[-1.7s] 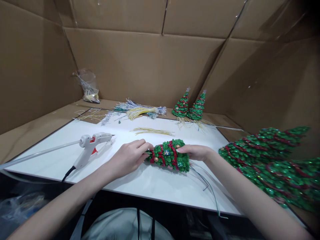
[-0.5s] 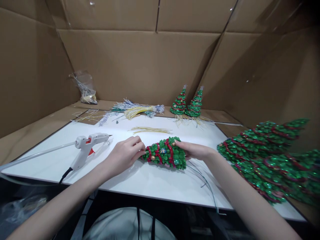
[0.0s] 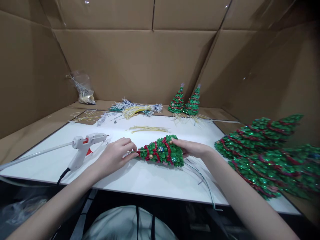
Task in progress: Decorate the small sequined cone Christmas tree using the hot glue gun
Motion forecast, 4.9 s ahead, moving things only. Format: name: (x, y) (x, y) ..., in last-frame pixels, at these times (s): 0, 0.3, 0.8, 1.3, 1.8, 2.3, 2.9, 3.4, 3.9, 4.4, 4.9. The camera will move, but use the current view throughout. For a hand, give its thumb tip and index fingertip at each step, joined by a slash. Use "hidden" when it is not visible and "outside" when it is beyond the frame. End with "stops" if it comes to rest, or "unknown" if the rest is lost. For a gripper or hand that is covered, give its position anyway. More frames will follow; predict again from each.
left hand: (136, 153)/(135, 153) (136, 151)/(136, 154) (140, 152)/(141, 153) (135, 152)/(137, 153) (145, 152)/(148, 154) (135, 154)/(136, 154) (140, 152)/(140, 154) (142, 150)/(141, 155) (142, 151)/(142, 152) (140, 152)/(140, 155) (141, 152)/(138, 156)
right hand: (168, 140)/(170, 152) (168, 140)/(169, 151) (169, 141)/(180, 149) (168, 142)/(180, 148) (168, 142)/(179, 150) (169, 141)/(177, 151) (170, 141)/(181, 149) (170, 140)/(179, 150) (179, 145)/(185, 152) (176, 153)/(178, 156) (171, 156)/(169, 155)

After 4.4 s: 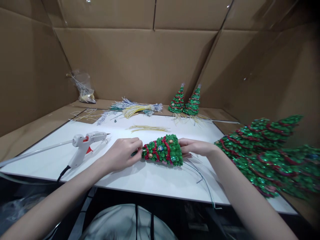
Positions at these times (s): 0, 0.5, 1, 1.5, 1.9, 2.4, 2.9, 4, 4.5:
right hand: (175, 152)/(178, 155) (170, 155)/(169, 154) (170, 158)/(165, 155) (172, 159)/(166, 155) (171, 158)/(166, 157) (170, 158)/(165, 156) (170, 157)/(161, 153) (167, 156)/(159, 150) (167, 156)/(158, 150)

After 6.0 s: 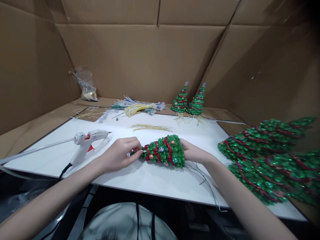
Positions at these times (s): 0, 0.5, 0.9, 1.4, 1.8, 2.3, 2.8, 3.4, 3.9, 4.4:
white hot glue gun: (86, 141) (86, 141) (86, 141) (86, 141) (86, 141) (86, 141) (86, 141) (86, 141) (111, 164) (117, 162)
left hand: (140, 151)/(140, 154) (141, 152)/(138, 155) (143, 152)/(138, 154) (143, 148)/(139, 150) (141, 145)/(136, 150) (118, 160)/(116, 166) (74, 158)/(71, 157) (94, 151)/(98, 149) (108, 177)/(114, 167) (117, 173)/(118, 174)

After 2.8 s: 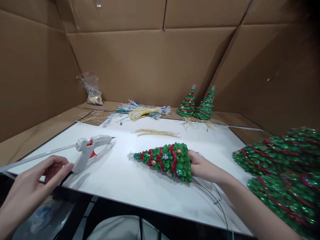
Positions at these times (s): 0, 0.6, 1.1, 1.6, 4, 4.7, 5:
white hot glue gun: (89, 147) (88, 147) (112, 173) (119, 173) stops
left hand: (75, 165)/(73, 164) (95, 158)/(100, 156) (109, 188)/(116, 176) (119, 185)/(119, 186) (120, 187)/(114, 193) (121, 188)/(115, 192) (121, 190)/(116, 192)

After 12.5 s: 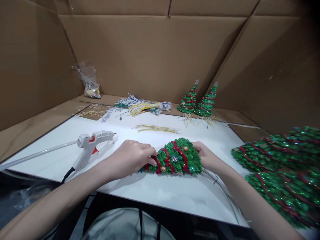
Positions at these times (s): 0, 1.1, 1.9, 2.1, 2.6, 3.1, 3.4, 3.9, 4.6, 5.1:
left hand: (155, 161)/(154, 160) (144, 156)/(150, 164) (146, 157)/(149, 163) (148, 157)/(150, 162) (152, 165)/(155, 161) (154, 170)/(157, 156) (154, 171)/(157, 155) (152, 167)/(157, 157) (155, 164)/(155, 160) (155, 164)/(156, 160)
right hand: (179, 161)/(180, 161) (179, 160)/(182, 160) (179, 160)/(182, 161) (179, 160)/(179, 160) (179, 162)/(181, 161) (180, 163)/(182, 165) (179, 159)/(180, 162) (178, 160)/(177, 161) (180, 161)/(182, 165) (183, 155)/(182, 158)

